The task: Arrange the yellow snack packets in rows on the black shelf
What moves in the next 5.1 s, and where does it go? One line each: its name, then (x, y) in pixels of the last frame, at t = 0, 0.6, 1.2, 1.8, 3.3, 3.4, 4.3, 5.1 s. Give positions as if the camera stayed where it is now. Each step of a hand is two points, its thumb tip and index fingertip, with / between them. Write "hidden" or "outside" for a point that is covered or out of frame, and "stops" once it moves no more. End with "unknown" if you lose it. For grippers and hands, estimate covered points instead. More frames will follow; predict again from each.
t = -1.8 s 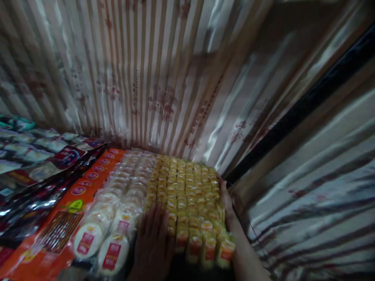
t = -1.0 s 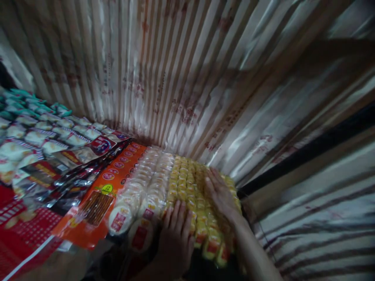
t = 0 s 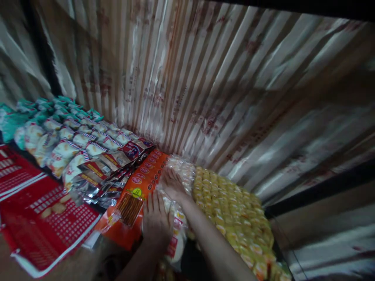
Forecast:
round white cake packet: (175, 246) (175, 246) (175, 246) (175, 246) (174, 249) (174, 245) (175, 233) (174, 231)
round white cake packet: (151, 225) (151, 225) (151, 225) (151, 225) (151, 225) (151, 225) (151, 224) (152, 217)
left hand: (168, 209)/(162, 192) (172, 206)/(162, 193) (172, 196)/(167, 184) (206, 255)/(210, 244) (169, 267)/(168, 247) (166, 265)/(163, 244) (163, 249)/(164, 232) (158, 228)/(151, 207)
right hand: (162, 176)/(164, 169) (166, 169)/(168, 164) (169, 164)/(171, 160) outside outside/(197, 277) (195, 271)/(189, 256) (183, 242)/(184, 236) (180, 243)/(182, 239)

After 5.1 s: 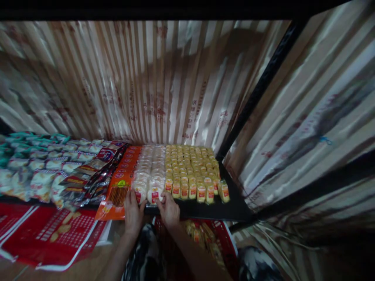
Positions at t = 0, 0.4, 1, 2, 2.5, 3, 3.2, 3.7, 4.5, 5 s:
yellow snack packet: hidden hidden hidden hidden hidden hidden hidden (212, 247) (220, 234) (226, 227)
left hand: (143, 199)/(134, 188) (144, 199)/(134, 188) (142, 197)/(134, 189) (191, 253)/(193, 241) unknown

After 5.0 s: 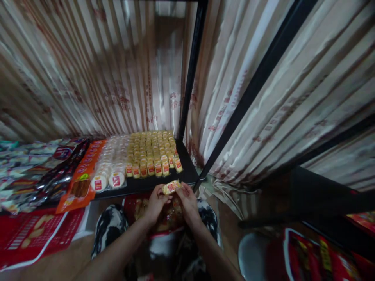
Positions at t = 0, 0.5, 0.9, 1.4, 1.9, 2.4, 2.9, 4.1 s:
yellow snack packet: (172, 187) (175, 171) (173, 166) (179, 164) (182, 162) (178, 163) (180, 155) (177, 155)
left hand: (171, 195)/(168, 187) (170, 188)/(172, 177) (171, 185)/(172, 172) (173, 183)/(172, 171) (175, 181)/(176, 168) (176, 179)/(175, 168) (177, 181)/(179, 169) (171, 147)/(173, 145)
right hand: (176, 188)/(182, 184) (179, 173)/(179, 166) (177, 170)/(175, 161) (180, 168)/(182, 162) (182, 167)/(184, 164) (179, 167)/(179, 163) (180, 159)/(183, 155) (178, 156)/(179, 151)

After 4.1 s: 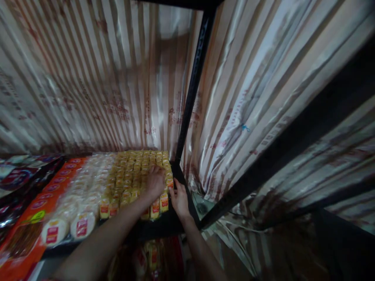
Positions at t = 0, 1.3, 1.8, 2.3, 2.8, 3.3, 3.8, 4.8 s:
round white cake packet: hidden (136, 260) (135, 263) (135, 266) outside (71, 275) (76, 234) (66, 240)
left hand: (164, 176)/(167, 173) (128, 278)/(133, 276) unknown
right hand: (171, 188)/(174, 179) (148, 264)/(144, 266) unknown

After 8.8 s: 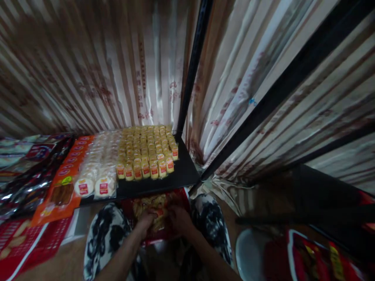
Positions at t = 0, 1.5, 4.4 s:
yellow snack packet: (158, 212) (180, 165) (176, 160)
left hand: (158, 213)/(156, 212) (178, 168)/(180, 165) (179, 162)/(178, 159)
right hand: (172, 210)/(168, 208) (183, 169)/(185, 163) (184, 137)/(173, 137)

